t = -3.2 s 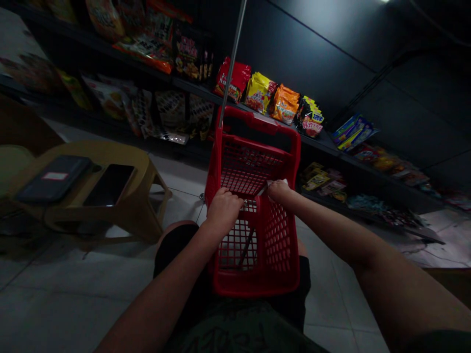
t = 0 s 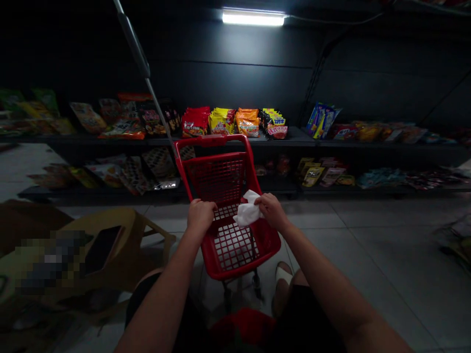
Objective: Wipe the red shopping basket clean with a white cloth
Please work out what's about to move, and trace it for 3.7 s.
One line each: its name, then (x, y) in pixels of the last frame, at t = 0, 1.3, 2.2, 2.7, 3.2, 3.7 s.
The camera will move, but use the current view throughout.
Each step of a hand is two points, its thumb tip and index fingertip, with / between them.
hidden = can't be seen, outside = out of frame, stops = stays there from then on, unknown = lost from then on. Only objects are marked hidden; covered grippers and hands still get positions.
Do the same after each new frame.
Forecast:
red shopping basket cart: (227, 206) (210, 207) (229, 211) (232, 205) (233, 201) (231, 196)
white cloth: (248, 210) (263, 219) (262, 192) (270, 190) (245, 248) (234, 257)
right hand: (261, 205)/(255, 206) (276, 219)/(273, 215) (258, 201)/(254, 190) (275, 190)/(273, 182) (251, 241)/(250, 236) (236, 253)/(233, 241)

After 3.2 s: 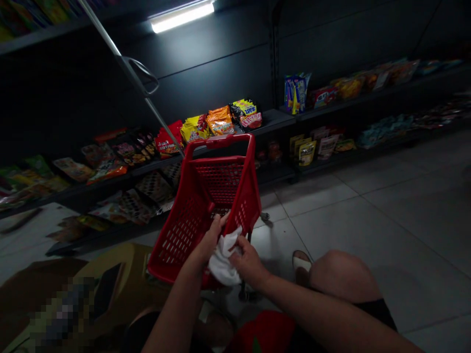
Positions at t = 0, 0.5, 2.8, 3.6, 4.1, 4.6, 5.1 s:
red shopping basket cart: (210, 211) (207, 206) (203, 229) (203, 226) (201, 221) (200, 219) (201, 211)
white cloth: (225, 259) (217, 271) (244, 213) (252, 204) (236, 219) (243, 214) (233, 227)
left hand: (220, 215)/(234, 213) (218, 215)/(228, 210) (223, 234)/(229, 222) (220, 234)/(226, 224) (219, 228)/(223, 217) (218, 225)/(222, 215) (215, 219)/(221, 210)
right hand: (231, 250)/(229, 244) (220, 265)/(214, 254) (248, 193)/(245, 187) (251, 199)/(250, 189) (240, 212)/(238, 206) (242, 197)/(240, 199) (232, 219)/(228, 216)

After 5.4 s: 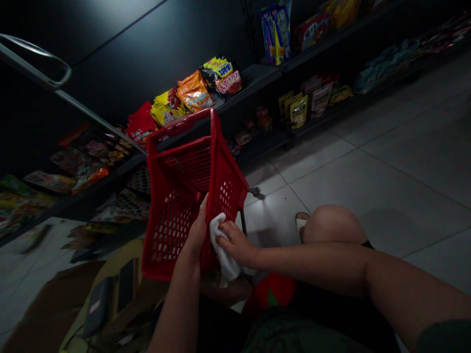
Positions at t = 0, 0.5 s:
white cloth: (224, 249) (221, 259)
right hand: (218, 230)/(214, 223) (214, 247)/(208, 240)

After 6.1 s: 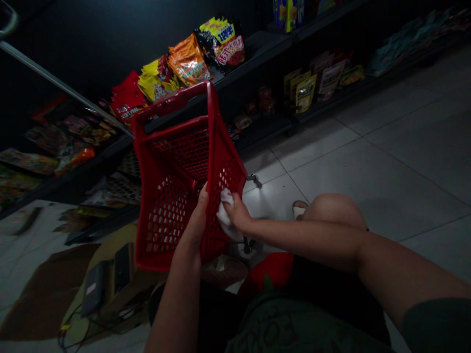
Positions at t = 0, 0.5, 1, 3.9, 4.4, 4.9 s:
white cloth: (227, 215) (227, 201) (231, 202) hidden (233, 206) (231, 181)
right hand: (224, 203)/(226, 197) (226, 199)/(227, 194) (229, 194)/(229, 189) unknown

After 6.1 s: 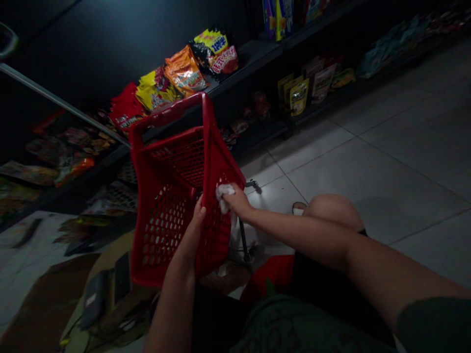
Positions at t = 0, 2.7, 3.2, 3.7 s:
white cloth: (224, 197) (237, 210) (236, 233) (235, 207)
right hand: (225, 197)/(224, 189) (235, 207)/(235, 203) (234, 217)/(235, 212) (232, 203)/(233, 195)

